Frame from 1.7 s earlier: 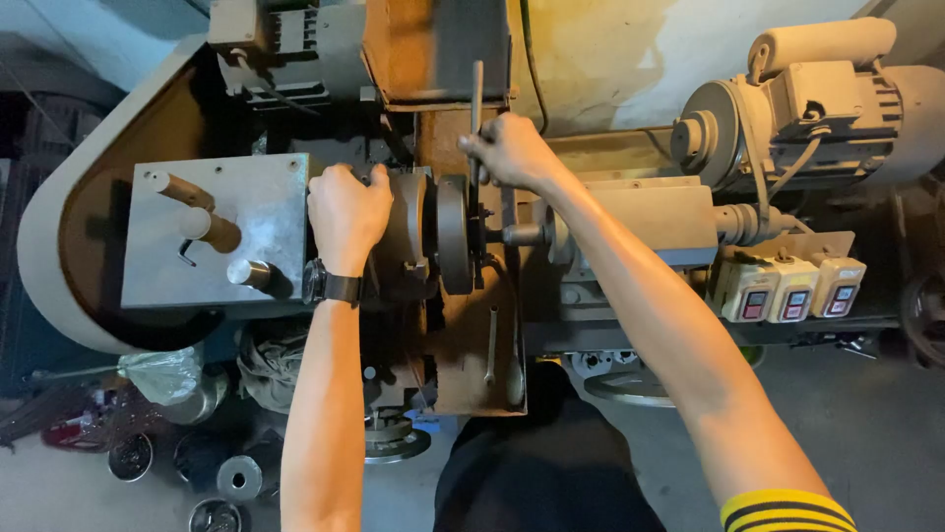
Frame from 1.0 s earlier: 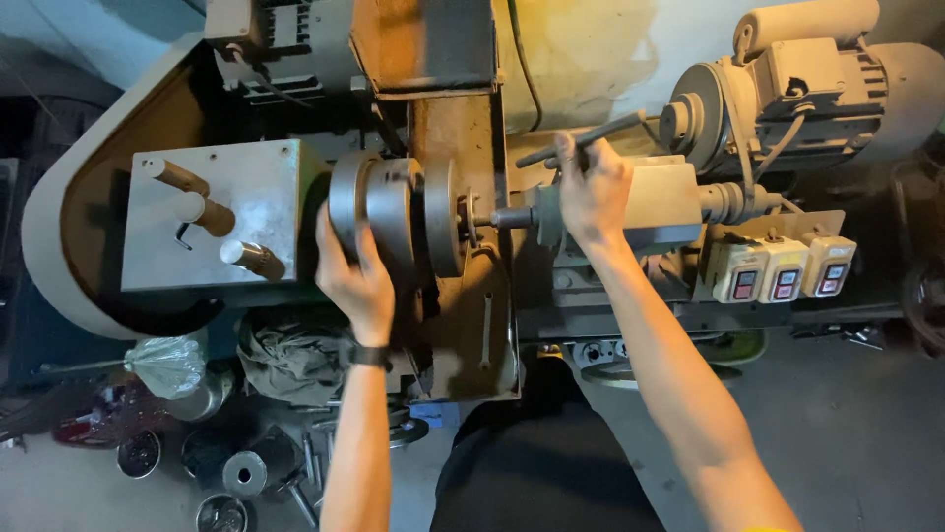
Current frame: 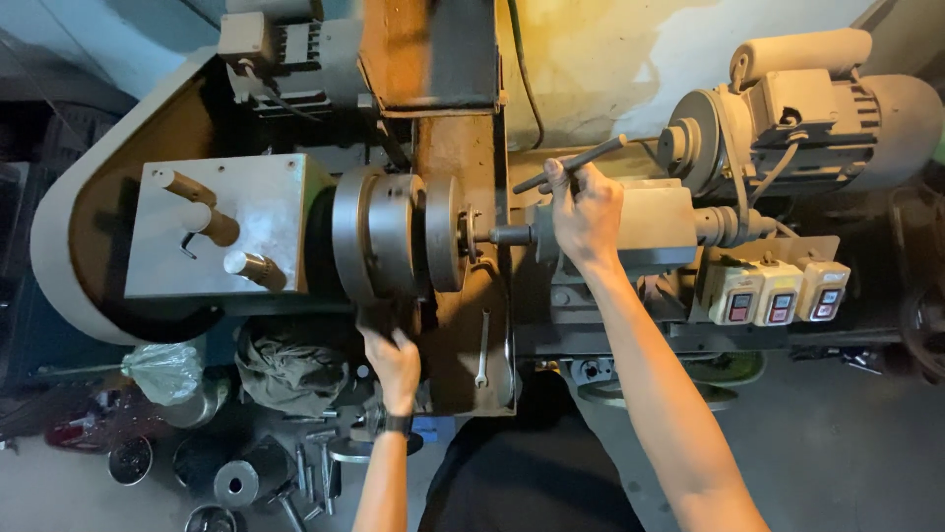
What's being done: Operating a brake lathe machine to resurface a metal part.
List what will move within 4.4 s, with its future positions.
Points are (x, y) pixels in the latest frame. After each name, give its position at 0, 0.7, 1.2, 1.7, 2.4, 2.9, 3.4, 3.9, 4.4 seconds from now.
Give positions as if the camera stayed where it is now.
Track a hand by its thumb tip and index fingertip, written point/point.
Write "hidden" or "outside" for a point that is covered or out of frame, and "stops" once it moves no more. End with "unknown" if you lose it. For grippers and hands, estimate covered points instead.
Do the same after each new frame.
metal rod: (570, 164) (570, 168) (530, 160) (460, 137) (580, 160) (578, 162) (597, 169) (460, 408) (464, 404)
small metal handwheel: (363, 448) (363, 448) (363, 448) (363, 448) (363, 448) (363, 448) (363, 448) (374, 431) (374, 433)
left hand: (391, 324)/(355, 315) (373, 282)/(334, 265) (368, 173)/(346, 187) (380, 167)/(349, 190) (360, 232)/(326, 207) (365, 195)/(332, 167) (378, 342)/(350, 322) (344, 409)/(346, 433) (337, 420)/(348, 432)
right hand: (548, 162)/(552, 171) (548, 165)/(551, 173) (543, 135)/(536, 143) (446, 144)/(463, 167) (560, 155)/(562, 162) (556, 158)/(559, 167) (585, 161)/(580, 169) (445, 418)/(443, 418) (451, 417)/(447, 419)

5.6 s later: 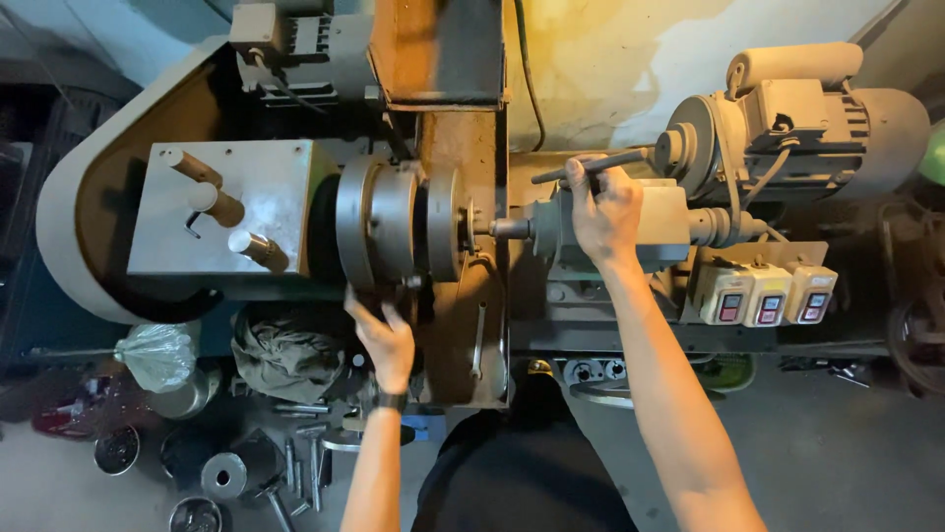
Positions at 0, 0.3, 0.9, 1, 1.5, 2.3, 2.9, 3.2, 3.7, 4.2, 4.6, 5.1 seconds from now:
metal rod: (591, 167) (590, 167) (603, 314) (518, 367) (427, 424) (575, 203) (575, 179) (572, 178) (581, 178) (575, 179) (484, 112) (457, 131)
small metal handwheel: (354, 440) (354, 440) (354, 440) (348, 419) (372, 433) stops
left hand: (387, 303)/(353, 286) (371, 195)/(342, 170) (364, 409)/(340, 398) (350, 430)/(329, 435) (360, 423)/(345, 431) (357, 278)/(328, 250) (377, 292)/(334, 273) (365, 264)/(322, 247) (365, 245)/(331, 221) (368, 219)/(341, 189) (374, 167)/(352, 180) (376, 162)/(350, 180)
right hand: (570, 160)/(573, 165) (571, 160)/(574, 164) (595, 301)/(585, 303) (513, 361)/(506, 361) (424, 427)/(418, 422) (564, 204)/(561, 204) (555, 172)/(557, 177) (551, 171)/(556, 174) (558, 170)/(560, 173) (558, 173)/(560, 176) (477, 110)/(488, 127) (449, 136)/(462, 149)

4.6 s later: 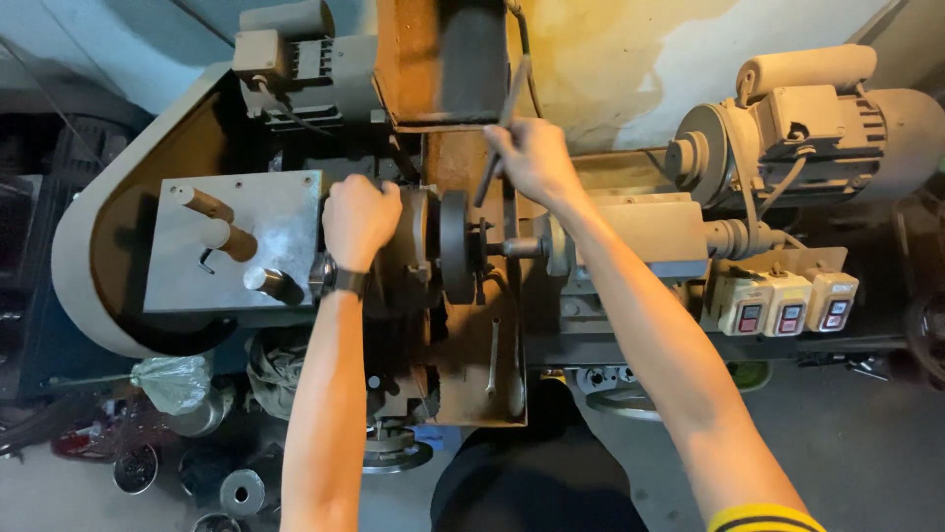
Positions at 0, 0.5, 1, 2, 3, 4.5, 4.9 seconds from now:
metal rod: (502, 130) (472, 148) (603, 178) (520, 384) stops
small silver wrench: (492, 358) (492, 358) (492, 358) (492, 358) (502, 272) stops
left hand: (391, 185)/(368, 198) (392, 181)/(367, 199) (387, 233)/(362, 213) (391, 172)/(369, 185) (384, 182)/(357, 177) (389, 200)/(359, 190) (387, 207)/(364, 191)
right hand: (492, 125)/(504, 141) (464, 151)/(477, 163) (586, 166)/(583, 173) (497, 327)/(495, 310) (506, 257)/(504, 240) (505, 269)/(503, 253) (503, 268)/(501, 256)

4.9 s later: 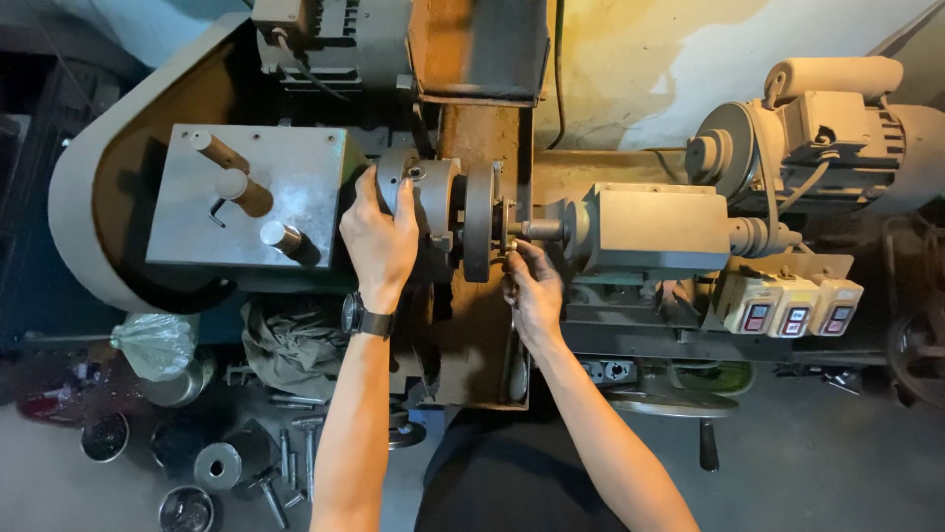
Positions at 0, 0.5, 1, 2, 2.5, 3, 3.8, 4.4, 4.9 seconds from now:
metal rod: (518, 369) (518, 369) (518, 369) (517, 358) (583, 344) (591, 319) (527, 357) (446, 396) (533, 350)
small silver wrench: (514, 263) (523, 267) (508, 259) (493, 342) stops
left hand: (405, 182)/(382, 164) (406, 244)/(369, 221) (406, 183)/(381, 163) (405, 176)/(381, 159) (406, 136)/(376, 145) (407, 299)/(375, 281) (388, 363)/(371, 346) (380, 415)/(360, 426) (394, 343)/(373, 320)
right hand: (511, 257)/(510, 245) (527, 261)/(526, 250) (511, 254)/(505, 242) (508, 324)/(515, 325) (560, 360)/(553, 355) (552, 323)/(540, 313) (520, 351)/(512, 346) (456, 396)/(449, 393) (522, 345)/(512, 348)

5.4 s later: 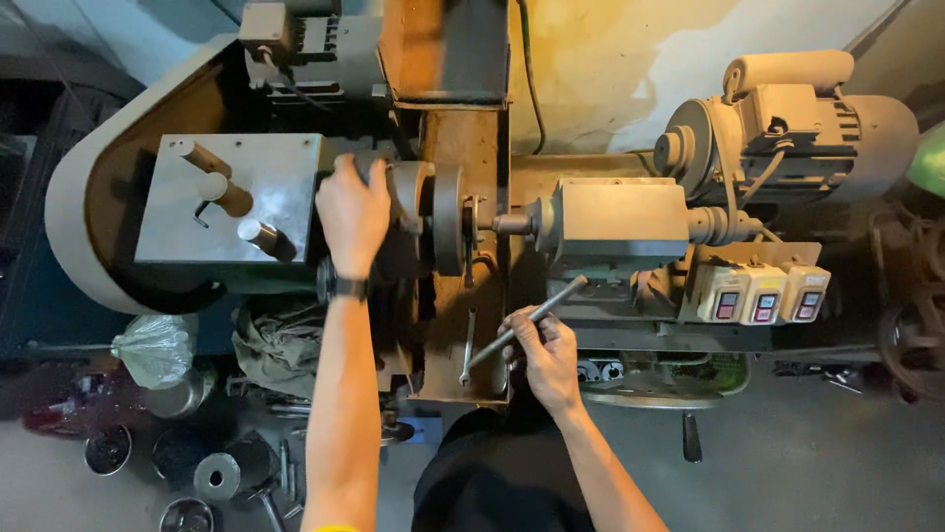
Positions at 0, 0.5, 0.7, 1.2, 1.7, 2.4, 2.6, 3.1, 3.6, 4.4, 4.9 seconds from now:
metal rod: (526, 321) (509, 321) (513, 321) (536, 298) (470, 127) (577, 105) (609, 142) (607, 160) (613, 159) (616, 160) (491, 127)
left hand: (379, 162)/(353, 161) (386, 296)/(347, 282) (374, 210)/(343, 183) (377, 168)/(352, 147) (380, 156)/(356, 175) (375, 157)/(353, 164) (372, 228)/(343, 204) (384, 151)/(352, 126) (392, 308)/(362, 286) (375, 262)/(323, 242) (383, 166)/(359, 182)
right hand: (518, 323)/(506, 329) (499, 320)/(491, 329) (502, 320)/(494, 328) (525, 299)/(514, 301) (456, 125)/(469, 147) (561, 108)/(552, 115) (592, 137)/(588, 145) (590, 152)/(587, 160) (595, 152)/(592, 159) (600, 153)/(595, 158) (480, 124)/(491, 143)

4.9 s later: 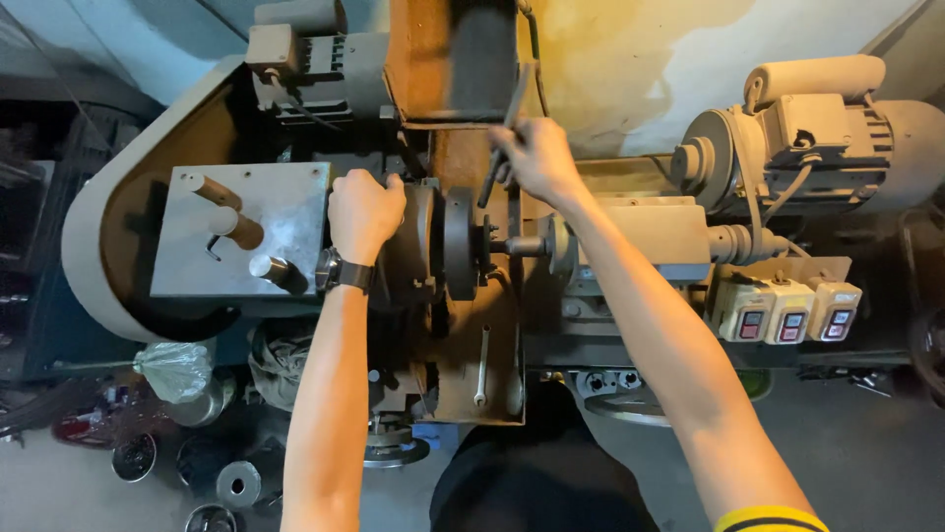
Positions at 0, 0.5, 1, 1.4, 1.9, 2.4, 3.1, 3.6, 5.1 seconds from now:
metal rod: (505, 133) (488, 140) (611, 162) (608, 166) (621, 181) (478, 422) (593, 298) (615, 171) (531, 127)
lathe chuck with mounted disc: (418, 241) (422, 234) (422, 231) (418, 236) (409, 252) (398, 243) (398, 243) (424, 238) (420, 240)
small metal handwheel: (394, 452) (394, 452) (394, 452) (394, 452) (394, 452) (380, 438) (402, 450) stops
left hand: (395, 176)/(372, 192) (402, 167)/(375, 187) (392, 264)/(355, 244) (387, 222)/(348, 194) (403, 324)/(374, 304) (369, 418)/(360, 436) (360, 396)/(337, 392) (404, 172)/(381, 182) (398, 188)/(373, 192)
right hand: (494, 130)/(506, 148) (474, 146)/(483, 164) (594, 159)/(589, 166) (590, 162)/(587, 172) (612, 174)/(605, 179) (465, 428)/(459, 426) (591, 290)/(585, 290) (607, 164)/(598, 171) (520, 122)/(516, 132)

